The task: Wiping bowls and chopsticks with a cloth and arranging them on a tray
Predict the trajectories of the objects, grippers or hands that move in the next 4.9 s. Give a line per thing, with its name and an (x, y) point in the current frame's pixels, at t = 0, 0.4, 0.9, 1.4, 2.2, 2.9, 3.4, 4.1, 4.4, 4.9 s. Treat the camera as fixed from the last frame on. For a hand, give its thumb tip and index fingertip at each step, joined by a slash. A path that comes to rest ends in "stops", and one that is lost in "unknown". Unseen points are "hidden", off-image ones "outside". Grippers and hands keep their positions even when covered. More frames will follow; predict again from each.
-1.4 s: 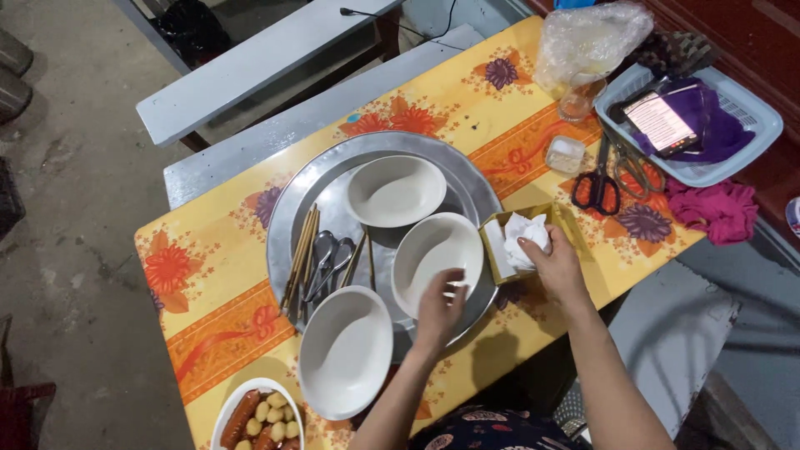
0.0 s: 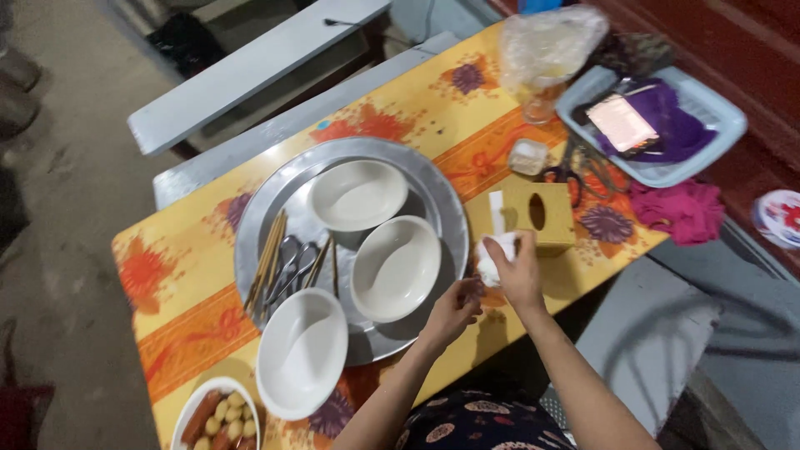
crumpled white tissue: (495, 256) (455, 231) stops
bunch of wooden chopsticks: (268, 260) (268, 260) (268, 260) (268, 260) (268, 260) (268, 253) (272, 255) (282, 235) (276, 243) (276, 243)
metal spoons: (291, 266) (291, 266) (291, 266) (291, 266) (291, 266) (291, 266) (291, 266) (288, 246) (284, 256) (284, 256)
loose pair of wooden chopsticks: (326, 264) (326, 264) (326, 264) (326, 264) (326, 264) (326, 264) (321, 252) (301, 250) (276, 272) hidden
left hand: (477, 299)/(475, 279) (437, 310)/(434, 293) (356, 307)/(366, 304) (210, 366)/(233, 385) (204, 396)/(183, 373) (262, 311)/(261, 293) (268, 295)/(264, 271) (270, 267)/(272, 246) (260, 260)/(258, 240) (269, 442)/(282, 422)
right hand: (490, 242)/(509, 239) (456, 222)/(460, 213) (367, 240)/(368, 242) (227, 360)/(247, 381) (260, 329)/(261, 320) (272, 297)/(280, 288) (302, 272)/(308, 268) (288, 263)/(304, 257) (274, 289)/(298, 272) (248, 430)/(248, 447)

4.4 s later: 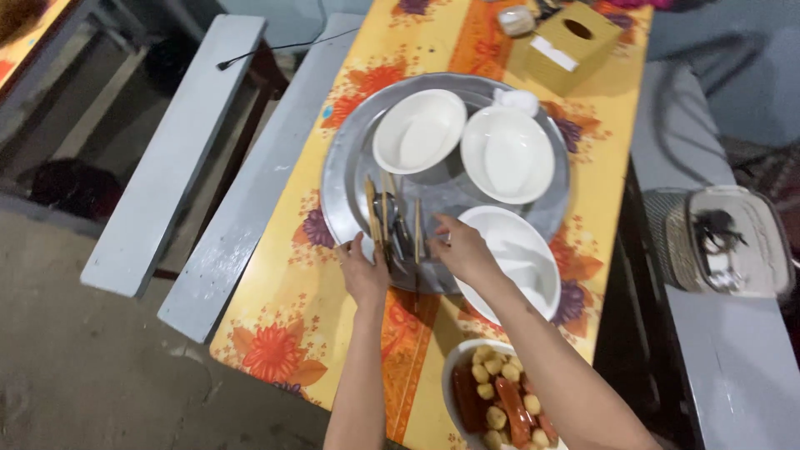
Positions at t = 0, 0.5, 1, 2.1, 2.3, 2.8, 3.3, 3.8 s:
left hand: (379, 251)/(362, 236) (575, 328)/(566, 307) outside outside outside outside outside outside
right hand: (432, 243)/(435, 220) (583, 299)/(596, 312) outside outside outside outside unknown

